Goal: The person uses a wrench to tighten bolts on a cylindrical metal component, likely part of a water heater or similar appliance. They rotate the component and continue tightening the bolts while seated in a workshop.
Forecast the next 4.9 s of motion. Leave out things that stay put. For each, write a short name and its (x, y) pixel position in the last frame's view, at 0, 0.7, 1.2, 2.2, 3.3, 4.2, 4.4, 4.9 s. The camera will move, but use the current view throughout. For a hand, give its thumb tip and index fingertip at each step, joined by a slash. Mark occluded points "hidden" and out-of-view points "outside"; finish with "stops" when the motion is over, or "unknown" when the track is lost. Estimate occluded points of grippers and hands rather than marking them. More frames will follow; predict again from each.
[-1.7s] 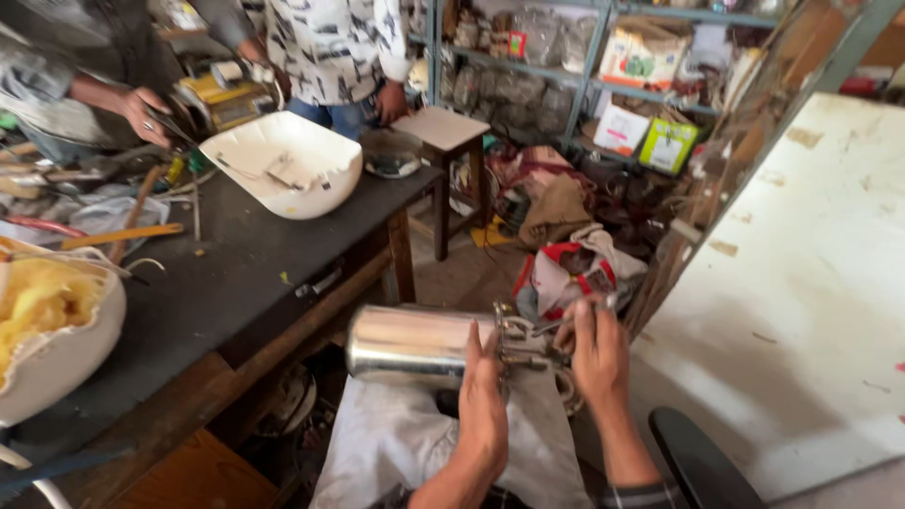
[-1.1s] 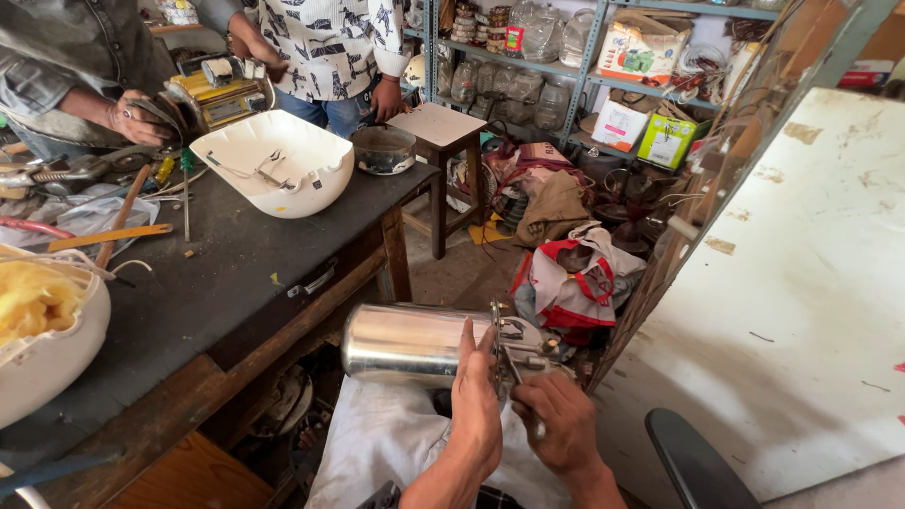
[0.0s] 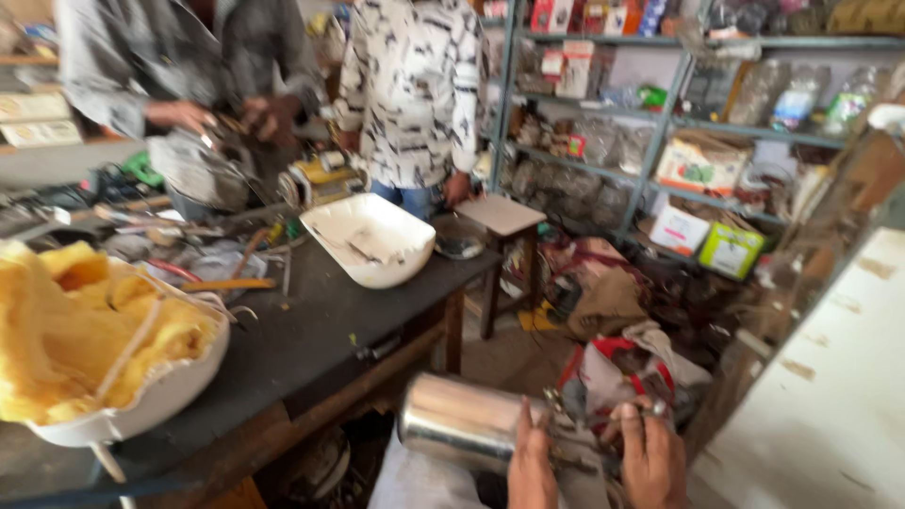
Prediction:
small metal wrench: (622, 421) (575, 478) (579, 481) (576, 471) (638, 432) (595, 463) (596, 409) (607, 485)
left hand: (536, 431)/(526, 402) (543, 431)/(532, 403) (546, 435)/(533, 407) (536, 428)/(532, 398) (543, 430)/(547, 397) (548, 446)/(531, 405) stops
right hand: (621, 408)/(612, 418) (572, 506)/(573, 486) (575, 491)/(577, 480) (576, 478)/(578, 469) (636, 418)/(626, 424) (582, 451)/(588, 454) (597, 392)/(591, 412) (593, 466)/(593, 466)

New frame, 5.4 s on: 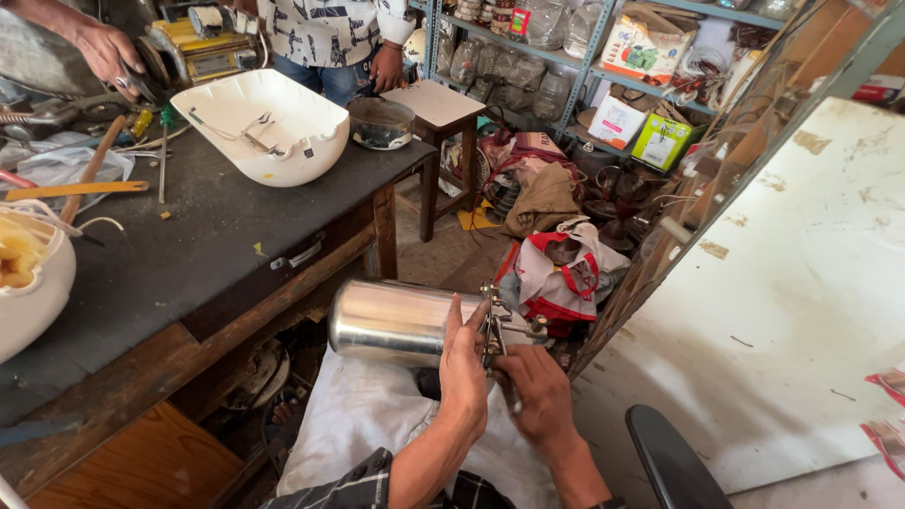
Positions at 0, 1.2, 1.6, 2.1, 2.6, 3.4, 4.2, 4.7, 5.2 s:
small metal wrench: (505, 368) (523, 348) (516, 329) (510, 317) (537, 277) (518, 367) (543, 355) (521, 347) (554, 293)
left hand: (471, 336)/(456, 297) (473, 331)/(457, 293) (471, 324)/(457, 294) (480, 321)/(480, 298) (471, 303)/(456, 288) (474, 345)/(464, 305) (473, 345)/(457, 301) (475, 348)/(459, 303) (472, 337)/(457, 298)
right hand: (495, 374)/(500, 360) (510, 342)/(518, 337) (506, 330)/(512, 324) (504, 304)/(507, 309) (542, 248)/(539, 262) (511, 373)/(516, 361) (544, 346)/(538, 347) (517, 338)/(519, 339) (554, 279)/(543, 292)

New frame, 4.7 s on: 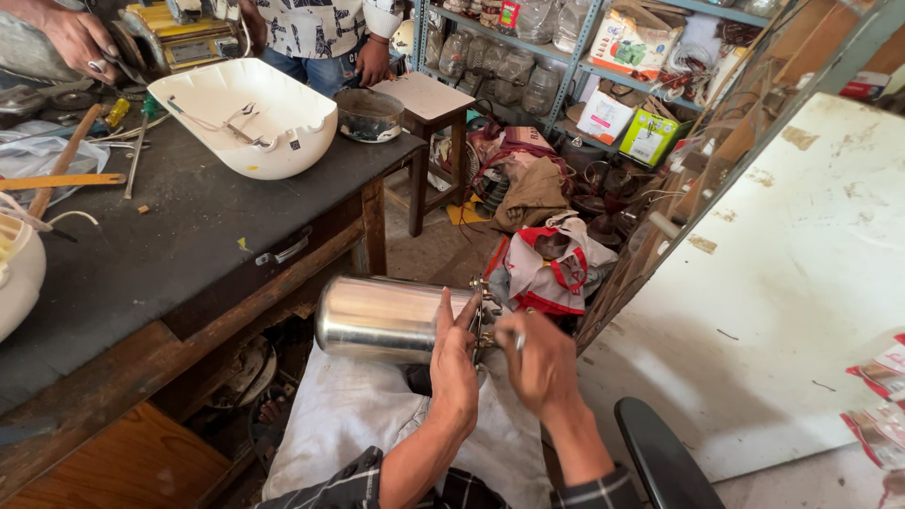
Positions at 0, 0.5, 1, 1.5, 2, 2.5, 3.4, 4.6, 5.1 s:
small metal wrench: (508, 334) (541, 281) (500, 352) (510, 339) (539, 305) (499, 355) (516, 347) (535, 286) (504, 351)
right hand: (504, 325)/(506, 326) (541, 267)/(530, 281) (494, 360)/(497, 350) (499, 328)/(500, 325) (543, 292)/(530, 299) (490, 365)/(492, 348) (509, 337)/(507, 335) (539, 268)/(528, 284) (491, 342)/(492, 331)

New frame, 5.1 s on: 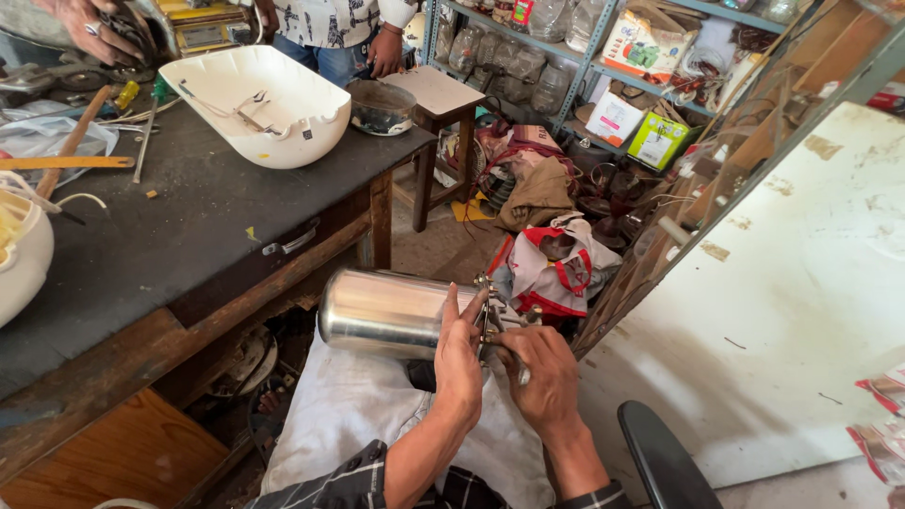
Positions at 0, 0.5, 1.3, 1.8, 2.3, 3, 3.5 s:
small metal wrench: (511, 353) (501, 269) (514, 333) (545, 291) (520, 341) (511, 272) (510, 346)
right hand: (497, 344)/(499, 333) (512, 247)/(505, 269) (499, 330)/(505, 325) (554, 264)/(538, 281) (502, 332)/(505, 325) (521, 252)/(514, 272) (495, 340)/(499, 330)

